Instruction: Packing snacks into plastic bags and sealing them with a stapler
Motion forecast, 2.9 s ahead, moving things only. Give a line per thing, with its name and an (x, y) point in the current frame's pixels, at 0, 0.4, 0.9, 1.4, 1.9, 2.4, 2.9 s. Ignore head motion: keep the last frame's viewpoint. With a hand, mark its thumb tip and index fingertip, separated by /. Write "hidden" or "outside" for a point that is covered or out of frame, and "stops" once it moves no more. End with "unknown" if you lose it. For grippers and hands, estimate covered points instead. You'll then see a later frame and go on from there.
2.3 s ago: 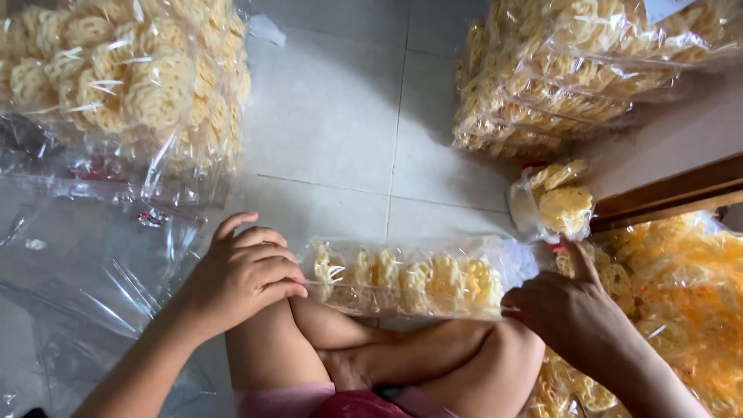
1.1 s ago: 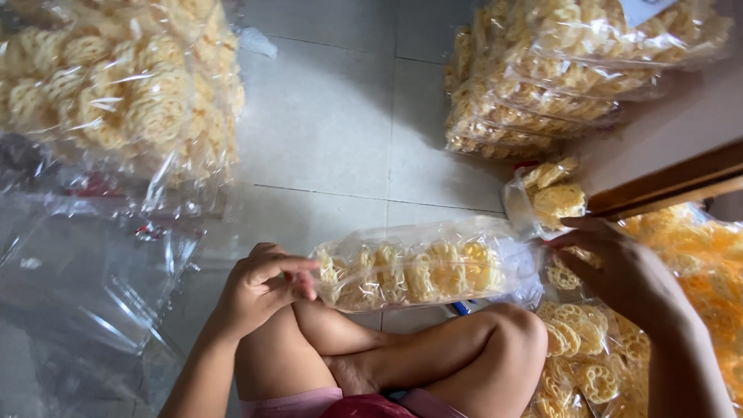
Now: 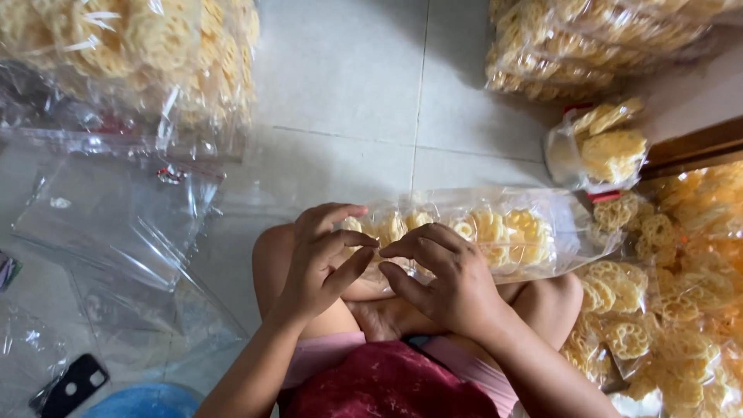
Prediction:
large clear bag of wheel crackers: (459, 238) (453, 246) (452, 254) (457, 257) (458, 259) stops
left hand: (375, 252)/(377, 247) (382, 263)/(380, 258) (381, 270)/(374, 266) (380, 272)/(379, 270) (382, 276)/(377, 272) (382, 277)/(377, 273) (384, 289)/(380, 283)
right hand: (389, 262)/(386, 257) (393, 261)/(390, 257) (383, 269)/(392, 267) (390, 273)/(396, 269) (392, 275)/(391, 274) (380, 281)/(391, 276) (386, 289)/(397, 284)

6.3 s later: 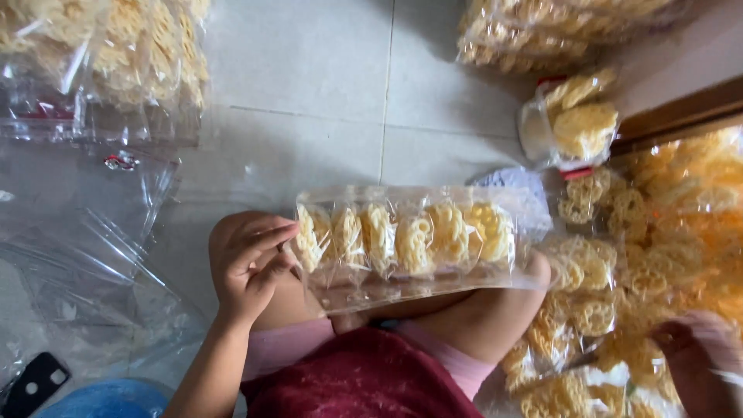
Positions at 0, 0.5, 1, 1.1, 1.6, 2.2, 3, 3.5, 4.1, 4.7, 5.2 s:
large clear bag of wheel crackers: (412, 244) (406, 248) (403, 242) (402, 239) (395, 243) (397, 244) (395, 255) (400, 259) (398, 281) (397, 289) (376, 290)
left hand: (299, 260)/(294, 232) (289, 249)/(293, 239) (282, 249)/(285, 241) (280, 249)/(283, 241) (264, 252)/(272, 245) (261, 240)/(271, 235) (259, 264)/(270, 251) (256, 262)/(266, 254) (251, 279)/(250, 284) (259, 300)/(250, 299) (239, 324)/(241, 340)
right hand: (693, 328)/(683, 320) (653, 370)/(649, 369) (698, 372)/(701, 365) (655, 361)/(663, 353) (520, 232)/(520, 219) (535, 245)/(531, 246) (551, 263)/(536, 254) (580, 270)/(563, 267) (579, 296)/(569, 290) (581, 338)/(553, 326) (539, 320)/(535, 333)

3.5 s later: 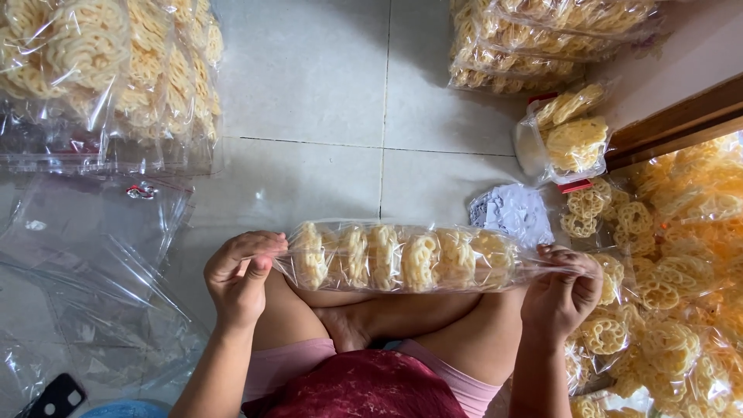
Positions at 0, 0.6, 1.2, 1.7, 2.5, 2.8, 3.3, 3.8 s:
large clear bag of wheel crackers: (403, 258) (400, 278) (398, 286) (380, 289) (377, 293) (378, 295) (374, 294) (361, 293)
left hand: (265, 259)/(276, 252) (260, 274)/(260, 278) (268, 294)/(260, 293) (250, 319)/(252, 334) (241, 379)/(243, 397) (242, 380)/(243, 398) (242, 378)/(241, 394) (231, 356)/(234, 372)
right hand: (584, 269)/(568, 267) (581, 292)/(573, 289) (582, 333)/(557, 324) (546, 322)/(542, 334) (515, 367)/(510, 375) (525, 368)/(518, 380) (496, 369)/(490, 386) (461, 371)/(467, 368)

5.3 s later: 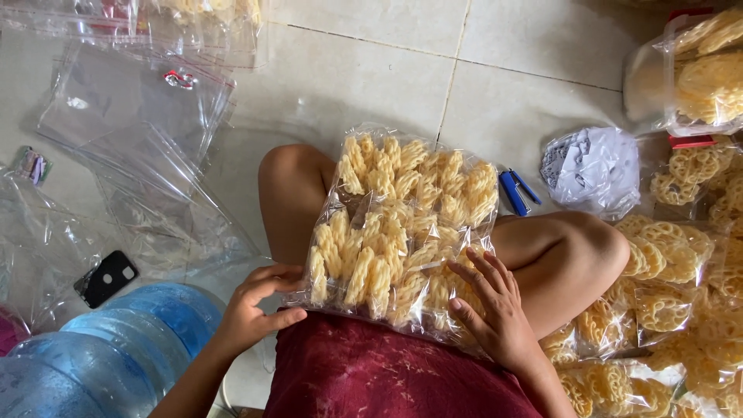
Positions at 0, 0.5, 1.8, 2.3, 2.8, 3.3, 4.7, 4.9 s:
large clear bag of wheel crackers: (401, 232) (426, 200) (479, 214) (477, 218) (487, 207) (483, 215) stops
left hand: (306, 317)/(302, 289) (408, 221)/(386, 139) (514, 154)/(521, 159) (509, 161)/(495, 162) (494, 169)/(499, 126) (517, 205)/(539, 127) (481, 206)/(493, 170) (484, 201)/(475, 192)
right hand: (449, 303)/(451, 265) (481, 280)/(471, 241) (501, 179)/(512, 167) (484, 190)/(505, 162) (507, 171)/(533, 149) (526, 172)/(537, 174) (499, 198)/(501, 194) (498, 190)/(500, 185)

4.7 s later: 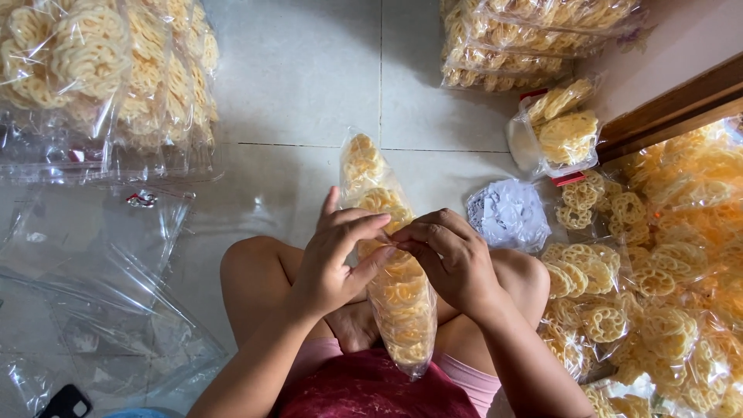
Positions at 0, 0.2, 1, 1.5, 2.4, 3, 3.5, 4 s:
large clear bag of wheel crackers: (392, 258) (391, 257) (395, 241) (392, 232) (396, 243) (397, 246) (372, 245) (373, 192)
blue stapler: (455, 233) (455, 233) (455, 233) (445, 226) (406, 146) (425, 140) (437, 248) (430, 226)
left hand: (391, 248)/(388, 219) (391, 244)/(382, 238) (376, 185)/(356, 157) (378, 185)/(358, 156) (406, 218)/(387, 177) (419, 222)/(392, 171) (334, 168)/(334, 171) (311, 199)/(267, 165)
right hand: (399, 239)/(399, 235) (397, 233)/(397, 229) (454, 192)/(456, 195) (458, 255)/(466, 237) (422, 220)/(421, 190) (422, 203)/(422, 181) (441, 259)/(456, 256) (450, 239)/(461, 217)

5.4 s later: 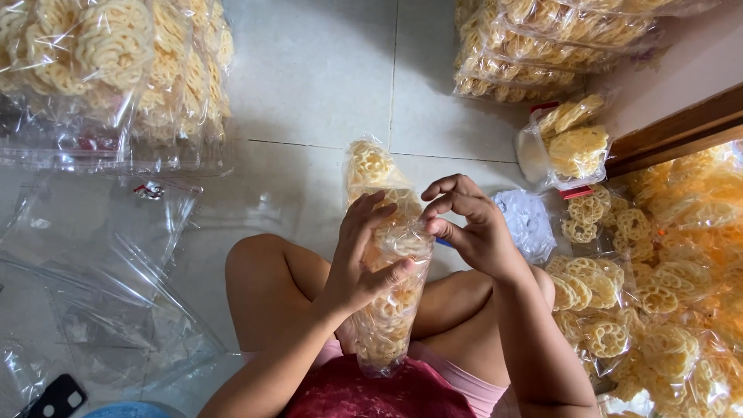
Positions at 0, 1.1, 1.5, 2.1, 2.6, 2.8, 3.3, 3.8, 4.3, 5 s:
large clear bag of wheel crackers: (385, 255) (400, 269) (405, 268) (391, 267) stops
left hand: (416, 265)/(396, 202) (424, 268)/(413, 223) (429, 283)/(419, 224) (410, 254)/(403, 209) (423, 252)/(412, 207) (423, 258)/(406, 212) (426, 264)/(419, 227) (413, 246)/(411, 243) (416, 233)/(409, 234) (395, 226)/(403, 207)
right hand: (423, 232)/(422, 220) (418, 236)/(432, 219) (424, 240)/(431, 243) (406, 247)/(412, 235) (439, 200)/(428, 208) (411, 243)/(418, 225) (420, 247)/(445, 244) (413, 253)/(427, 230) (407, 253)/(426, 240) (407, 250)/(429, 248)

